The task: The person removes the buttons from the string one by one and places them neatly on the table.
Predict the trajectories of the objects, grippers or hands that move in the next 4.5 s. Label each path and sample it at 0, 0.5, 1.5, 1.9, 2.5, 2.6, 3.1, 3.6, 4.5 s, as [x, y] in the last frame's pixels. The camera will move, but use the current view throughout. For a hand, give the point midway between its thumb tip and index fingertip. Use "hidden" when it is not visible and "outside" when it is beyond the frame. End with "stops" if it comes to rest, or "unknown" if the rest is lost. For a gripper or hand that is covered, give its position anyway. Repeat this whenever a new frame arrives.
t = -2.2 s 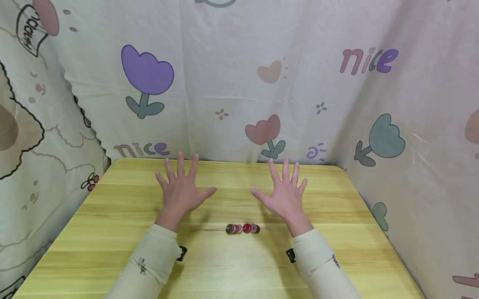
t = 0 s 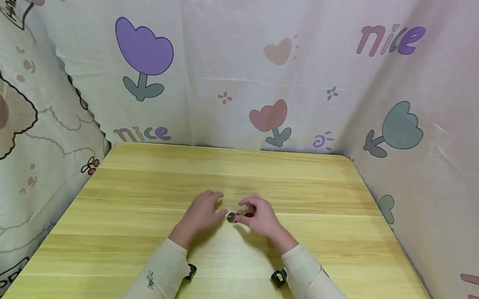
dark brown button: [231, 218] [231, 218] [232, 217] [232, 217] [237, 211] [240, 210] [247, 210] [246, 209] [241, 208]
left hand: [220, 205] [221, 217] [222, 218] [223, 218] [227, 216] [230, 216] [242, 213] [243, 214] [238, 213]
right hand: [232, 215] [230, 221] [229, 223] [229, 223] [235, 216] [237, 215] [243, 215] stops

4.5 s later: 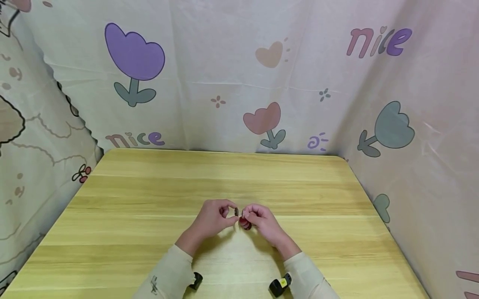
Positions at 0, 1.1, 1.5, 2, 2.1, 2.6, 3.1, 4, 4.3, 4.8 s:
dark brown button: [237, 212] [223, 209] [218, 208] [213, 207] [211, 207] [203, 206] [198, 209] [200, 219] stops
left hand: [233, 217] [219, 214] [214, 213] [208, 212] [207, 212] [198, 212] [193, 214] [195, 224] stops

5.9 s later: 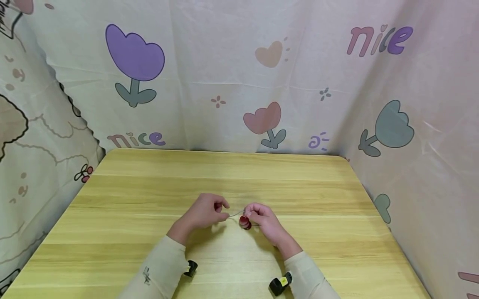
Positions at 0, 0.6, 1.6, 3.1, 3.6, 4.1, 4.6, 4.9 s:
pale pink button: [245, 212] [244, 212] [244, 212] [232, 210] [225, 208] [218, 207] [211, 206] [206, 206]
left hand: [223, 215] [234, 217] [238, 215] [227, 216] [221, 214] [213, 212] [206, 211] [201, 210]

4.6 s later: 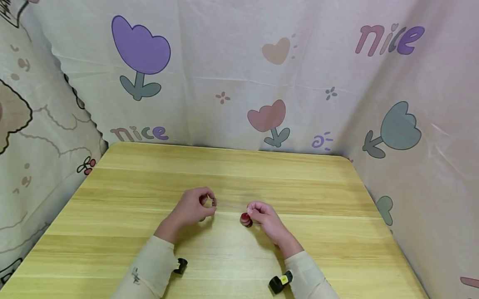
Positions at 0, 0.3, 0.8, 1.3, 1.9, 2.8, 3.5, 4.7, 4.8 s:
pale pink button: [214, 203] [209, 202] [203, 202] [195, 205] [189, 213] [187, 215] hidden [188, 216] [188, 216]
left hand: [209, 207] [204, 206] [197, 207] [189, 211] [183, 218] [181, 220] [193, 213] [235, 213] [236, 214]

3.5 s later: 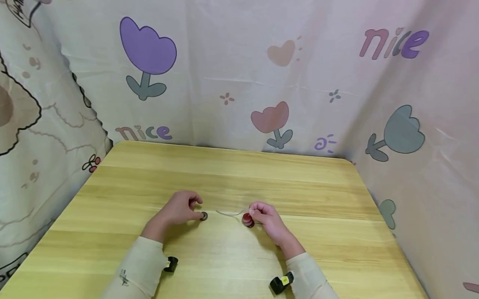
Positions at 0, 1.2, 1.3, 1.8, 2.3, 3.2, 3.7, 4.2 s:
left hand: [196, 212] [237, 213] [238, 214] [233, 212] [220, 200] [207, 193] stops

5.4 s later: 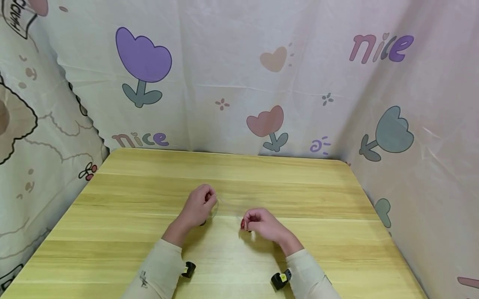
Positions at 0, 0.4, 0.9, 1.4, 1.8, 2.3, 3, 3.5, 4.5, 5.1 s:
red button: [243, 224] [241, 222] [242, 221] [242, 221] [242, 221] [242, 220] [242, 220] [243, 219] [238, 218] [233, 215]
left hand: [208, 200] [211, 197] [213, 198] [228, 210] [231, 216] [230, 218] [234, 213] [237, 224] [232, 224] [227, 222]

